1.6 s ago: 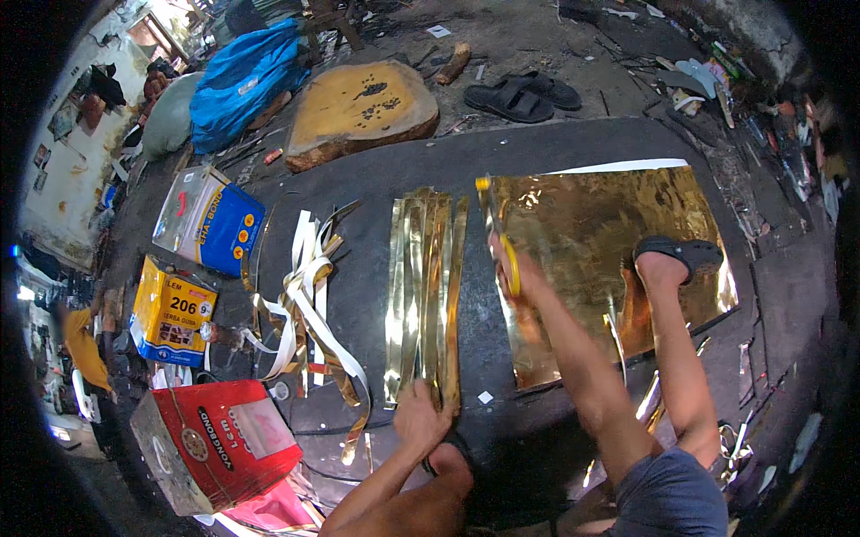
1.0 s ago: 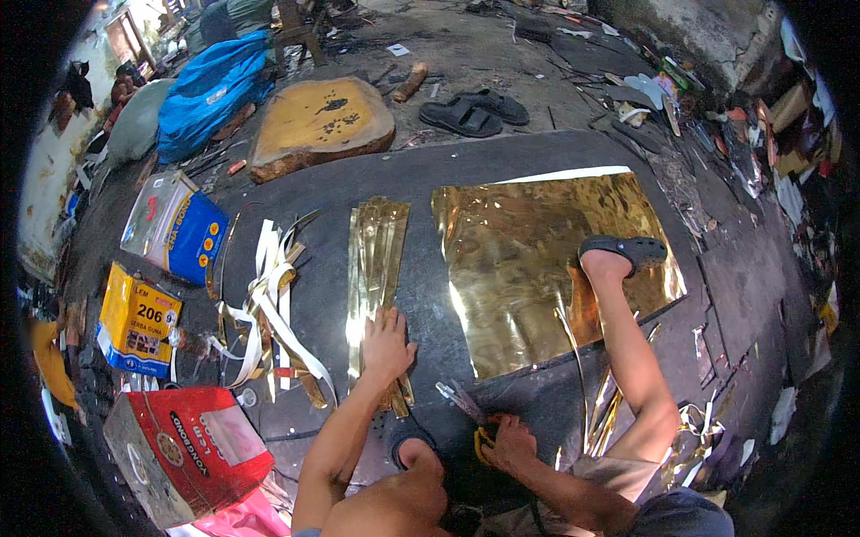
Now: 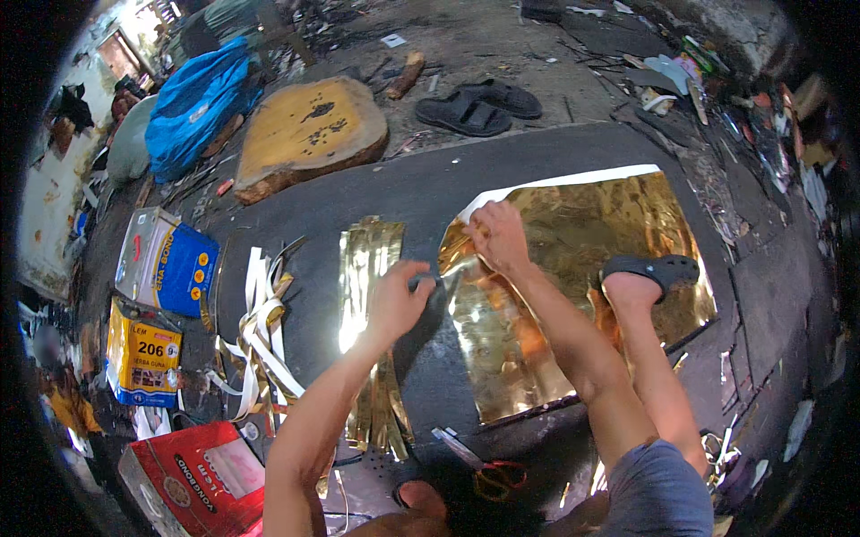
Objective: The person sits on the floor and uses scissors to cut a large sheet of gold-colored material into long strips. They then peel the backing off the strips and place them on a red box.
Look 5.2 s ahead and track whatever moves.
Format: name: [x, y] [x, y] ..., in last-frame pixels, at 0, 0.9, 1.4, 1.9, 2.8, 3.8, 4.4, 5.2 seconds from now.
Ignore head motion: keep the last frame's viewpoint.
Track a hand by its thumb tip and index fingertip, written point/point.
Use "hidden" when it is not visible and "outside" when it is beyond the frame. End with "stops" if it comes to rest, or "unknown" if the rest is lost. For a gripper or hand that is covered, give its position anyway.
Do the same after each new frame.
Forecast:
bundle of long gold strips: [372, 333] [372, 333] [372, 333] [372, 333] [371, 336] [366, 337] [366, 462] [354, 450]
left hand: [429, 282]/[423, 270] [442, 206]/[437, 199] [412, 210]/[407, 198] [424, 425]/[424, 416] [401, 399]/[353, 377] [378, 387]/[352, 368] [359, 507]/[356, 484] [381, 446]/[369, 430]
right hand: [472, 230]/[478, 224] [540, 310]/[534, 301] [531, 289]/[540, 276] [447, 258]/[470, 220] [453, 234]/[471, 216] [483, 460]/[499, 446] [444, 351]/[397, 348] [410, 331]/[416, 322]

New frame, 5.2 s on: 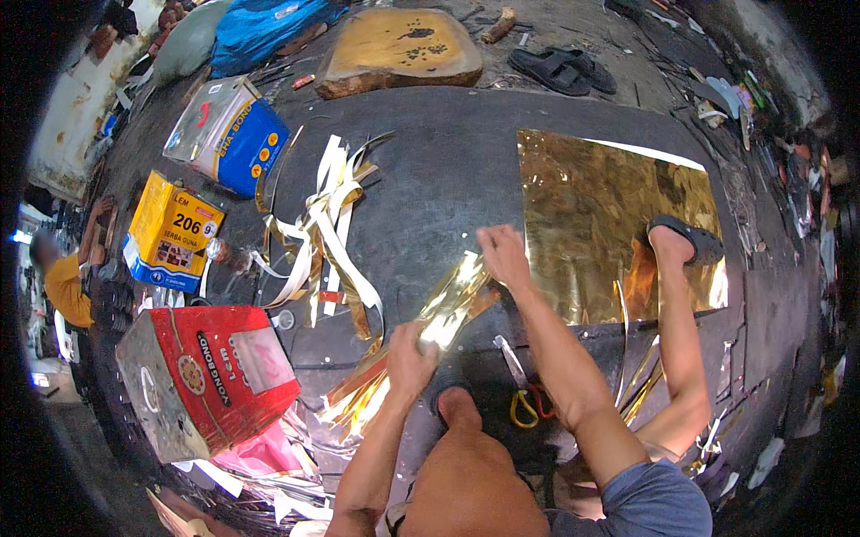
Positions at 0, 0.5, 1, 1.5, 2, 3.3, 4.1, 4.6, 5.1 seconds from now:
bundle of long gold strips: [417, 338] [387, 383] [419, 366] stops
left hand: [430, 347]/[421, 329] [463, 310]/[454, 323] [378, 363]/[386, 360] [277, 465]/[286, 466] [412, 350]/[409, 356] [346, 370]/[324, 370] [424, 340]/[431, 342] [255, 440]/[266, 441] [446, 337]/[441, 339]
right hand: [483, 236]/[487, 231] [469, 292]/[468, 302] [534, 300]/[516, 304] [661, 208]/[677, 208] [496, 247]/[508, 258] [538, 233]/[543, 246] [532, 283]/[527, 291] [670, 204]/[666, 204] [476, 264]/[469, 258]

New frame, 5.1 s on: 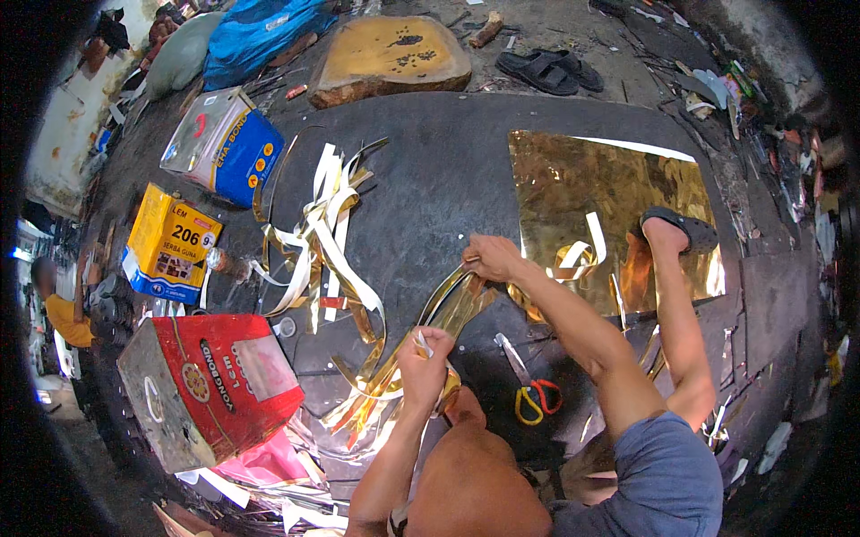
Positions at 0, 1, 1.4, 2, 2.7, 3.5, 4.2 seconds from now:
left hand: [448, 337]/[443, 338] [218, 397]/[224, 399] [334, 347]/[320, 347] [473, 340]/[456, 348] [213, 325]/[220, 311] [456, 293]/[442, 289] [449, 294]/[448, 307]
right hand: [473, 265]/[466, 259] [700, 214]/[692, 201] [511, 248]/[509, 237] [492, 297]/[498, 295] [680, 213]/[677, 212] [496, 275]/[491, 266] [532, 267]/[525, 266]

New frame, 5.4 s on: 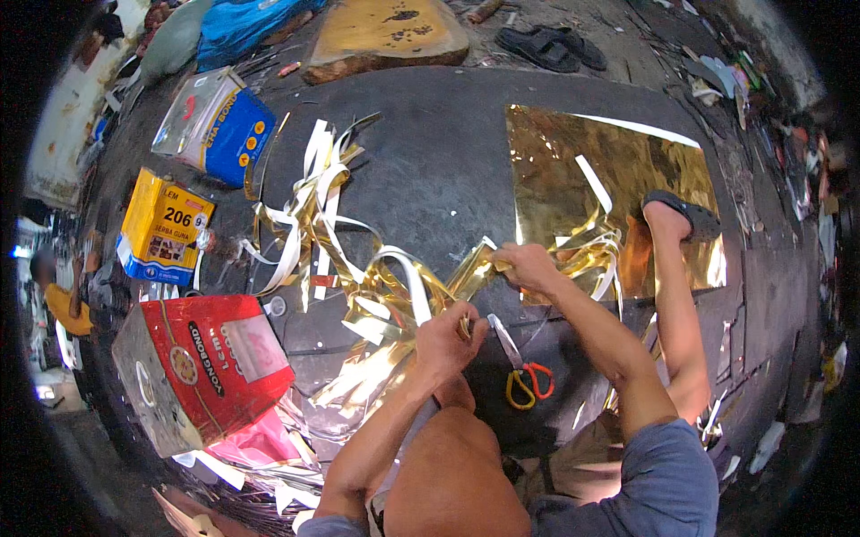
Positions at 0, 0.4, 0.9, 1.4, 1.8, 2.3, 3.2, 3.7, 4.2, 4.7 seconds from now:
left hand: [486, 323]/[470, 320] [524, 308]/[501, 321] [354, 260]/[367, 258] [259, 239]/[251, 247] [469, 293]/[453, 296] [476, 275]/[470, 299] [293, 266]/[310, 264] [194, 273]/[204, 276] [134, 248]/[164, 137] [323, 249]/[278, 204]
right hand: [504, 270]/[494, 258] [505, 298]/[501, 304] [599, 202]/[577, 203] [616, 173]/[628, 173] [481, 260]/[496, 249] [477, 275]/[473, 280] [594, 217]/[582, 214] [755, 174]/[750, 175] [270, 216]/[277, 180] [375, 124]/[407, 114]

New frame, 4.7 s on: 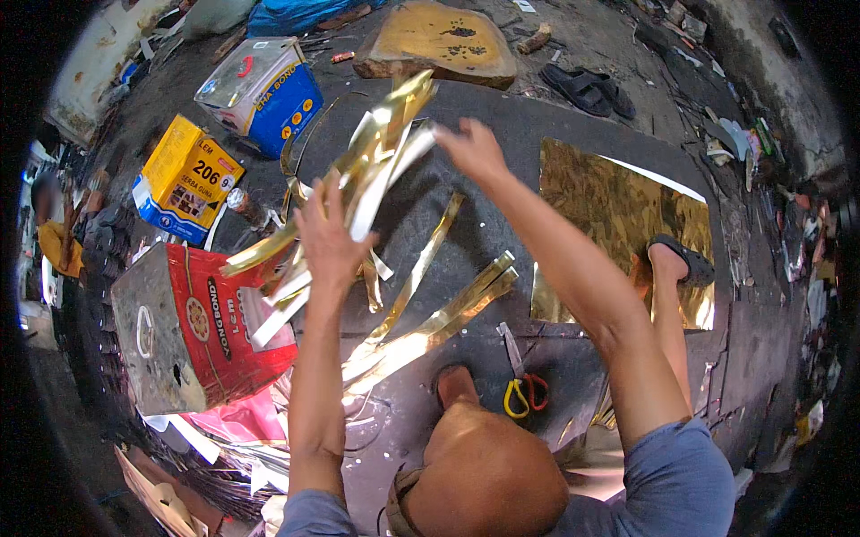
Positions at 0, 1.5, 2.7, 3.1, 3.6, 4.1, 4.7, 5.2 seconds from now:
left hand: [363, 232]/[334, 178] [324, 223]/[327, 224] [520, 307]/[502, 310] [390, 248]/[398, 246] [255, 251]/[268, 250] [458, 264]/[459, 258] [512, 306]/[506, 318] [361, 256]/[367, 250]
right hand: [437, 128]/[463, 125] [495, 134]/[498, 147] [512, 290]/[514, 306] [610, 244]/[600, 246] [729, 241]/[724, 257] [530, 276]/[522, 262] [512, 308]/[506, 311] [624, 252]/[616, 248]

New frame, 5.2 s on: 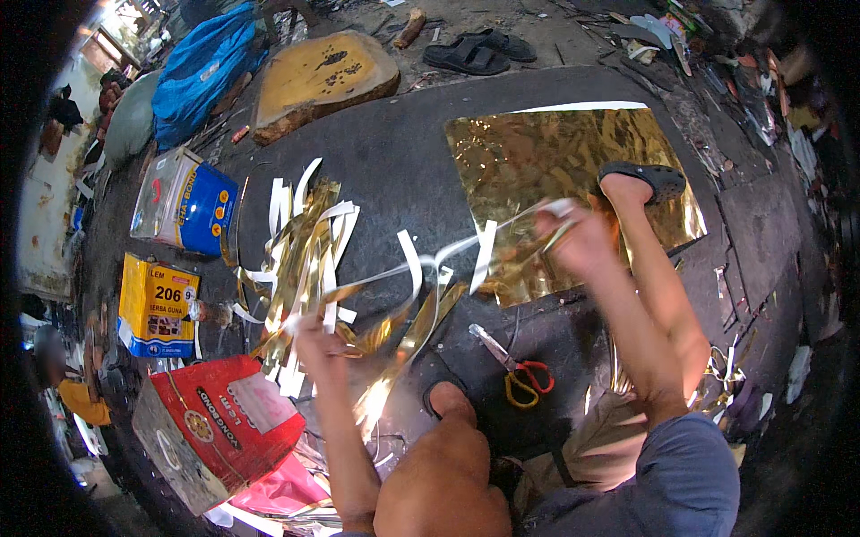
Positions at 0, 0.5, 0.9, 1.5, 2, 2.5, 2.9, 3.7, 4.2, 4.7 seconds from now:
left hand: [307, 320]/[312, 312] [208, 361]/[216, 353] [385, 290]/[368, 287] [442, 298]/[438, 314] [427, 315]/[420, 335] [421, 314]/[425, 326] [204, 348]/[207, 334] [465, 338]/[454, 342] [443, 301]/[450, 320] [441, 298]/[447, 319]
right hand: [565, 204]/[555, 204] [677, 157]/[680, 164] [452, 286]/[434, 276] [451, 289]/[452, 291] [434, 313]/[428, 320] [433, 297]/[438, 310] [679, 150]/[673, 144] [478, 294]/[478, 285] [449, 286]/[451, 304] [449, 293]/[451, 304]

